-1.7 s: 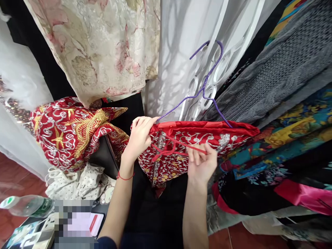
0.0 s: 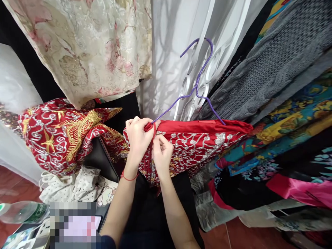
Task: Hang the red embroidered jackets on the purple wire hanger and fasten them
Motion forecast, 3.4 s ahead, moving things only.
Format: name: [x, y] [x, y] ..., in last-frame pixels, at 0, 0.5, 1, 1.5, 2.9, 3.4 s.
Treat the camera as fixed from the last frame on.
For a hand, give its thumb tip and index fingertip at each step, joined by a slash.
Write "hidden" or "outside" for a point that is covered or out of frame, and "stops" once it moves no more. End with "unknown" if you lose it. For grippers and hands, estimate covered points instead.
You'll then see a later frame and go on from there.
red embroidered skirt: [182, 151] [182, 150] [180, 147] [173, 151] [173, 163] [171, 161]
purple wire hanger: [193, 102] [194, 101] [192, 101] [191, 101] [189, 103] [183, 99]
left hand: [157, 119]/[154, 127] [159, 119]/[154, 126] [158, 116]/[154, 124] [146, 126]/[149, 124] [124, 129]/[120, 131] [131, 134]/[129, 139]
right hand: [154, 137]/[154, 147] [153, 133]/[149, 141] [151, 154]/[149, 160] [178, 143]/[176, 141] [230, 136]/[230, 136] [230, 138]/[229, 137]

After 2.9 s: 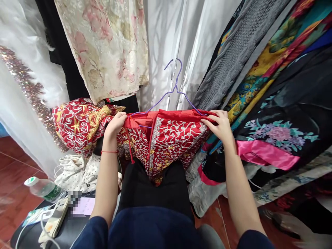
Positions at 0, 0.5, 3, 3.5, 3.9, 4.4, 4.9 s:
red embroidered skirt: [163, 140] [162, 140] [123, 127] [78, 125] [93, 135] [92, 137] [79, 137]
left hand: [128, 117]/[126, 117] [133, 121]/[132, 125] [78, 103]/[87, 104] [18, 128]/[22, 124] [60, 155]/[58, 149] [40, 156]/[47, 148] [52, 148]/[23, 142]
right hand: [202, 119]/[203, 120] [202, 120]/[202, 121] [142, 108]/[136, 95] [96, 96]/[80, 73] [88, 143]/[68, 126] [88, 144]/[71, 126] [79, 107]/[84, 108]

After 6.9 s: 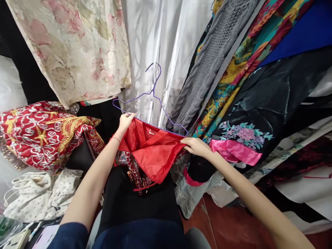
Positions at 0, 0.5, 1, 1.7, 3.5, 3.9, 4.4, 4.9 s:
red embroidered skirt: [148, 156] [150, 153] [150, 150] [151, 149] [146, 139] [144, 135] [145, 136] [149, 136]
purple wire hanger: [152, 104] [150, 102] [149, 103] [154, 103] [155, 102] [154, 100] [155, 100] [158, 101]
left hand: [134, 114]/[134, 118] [128, 121]/[129, 122] [128, 124]/[129, 126] [123, 130]/[122, 134] unknown
right hand: [184, 146]/[181, 148] [189, 132]/[182, 132] [172, 117]/[172, 120] [173, 119]/[176, 124] [150, 118]/[148, 121] [136, 111]/[135, 113] [127, 105]/[132, 107] [129, 106]/[131, 109]

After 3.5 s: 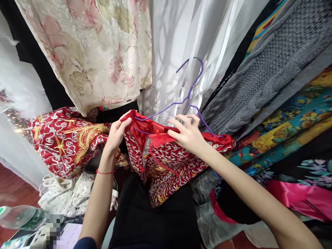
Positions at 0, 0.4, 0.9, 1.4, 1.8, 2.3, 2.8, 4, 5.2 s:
red embroidered skirt: [169, 158] [166, 155] [168, 154] [172, 152] stops
right hand: [175, 130]/[172, 133] [158, 120]/[157, 122] [147, 114]/[152, 113] [150, 114]/[152, 116] [153, 114]/[153, 116] stops

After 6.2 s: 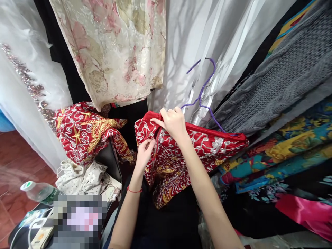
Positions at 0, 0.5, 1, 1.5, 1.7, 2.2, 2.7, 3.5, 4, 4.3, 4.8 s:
red embroidered skirt: [176, 154] [177, 153] [174, 154] [174, 154] [174, 155] [174, 156] [169, 153] [173, 156] [172, 155] [176, 154] [178, 151]
purple wire hanger: [198, 110] [197, 110] [197, 111] [195, 109] [194, 110] [193, 110] [190, 109] [194, 109] [195, 109] [198, 111] [199, 109]
left hand: [156, 140]/[157, 144] [157, 135]/[154, 137] [147, 122]/[142, 119] [146, 115]/[147, 119] [144, 114]/[145, 119] [144, 115]/[144, 121] [135, 113]/[138, 116] [139, 116]/[140, 119] [141, 120]/[144, 121] [138, 127]/[137, 123] [156, 140]/[151, 142]
right hand: [153, 116]/[162, 117] [157, 113]/[160, 116] [154, 116]/[159, 119] [236, 130]/[242, 132] [240, 140]/[235, 142] [236, 128]/[231, 133] [228, 123]/[224, 117] [162, 135]/[159, 135] [149, 123]/[154, 119] [145, 121]/[153, 115] [147, 121]/[156, 120]

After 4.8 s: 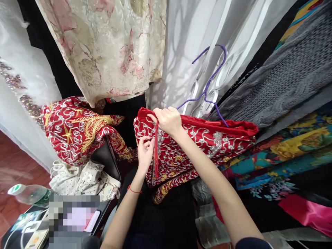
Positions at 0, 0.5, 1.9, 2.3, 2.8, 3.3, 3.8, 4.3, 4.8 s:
red embroidered skirt: [179, 150] [180, 150] [180, 148] [180, 150] [179, 153] [180, 154] [179, 155] [184, 155] [185, 150]
left hand: [155, 139]/[150, 140] [159, 139]/[156, 141] [159, 135]/[159, 135] [157, 133]/[156, 138] [150, 131]/[150, 139] [158, 137]/[157, 139] [160, 137]/[160, 138] [157, 141]/[156, 145] [150, 127]/[153, 128]
right hand: [146, 118]/[155, 117] [147, 117]/[155, 116] [147, 115]/[155, 116] [154, 124]/[150, 119] [157, 131]/[156, 130] [160, 131]/[157, 130] [163, 128]/[158, 130] [160, 123]/[153, 125] [160, 124]/[154, 124]

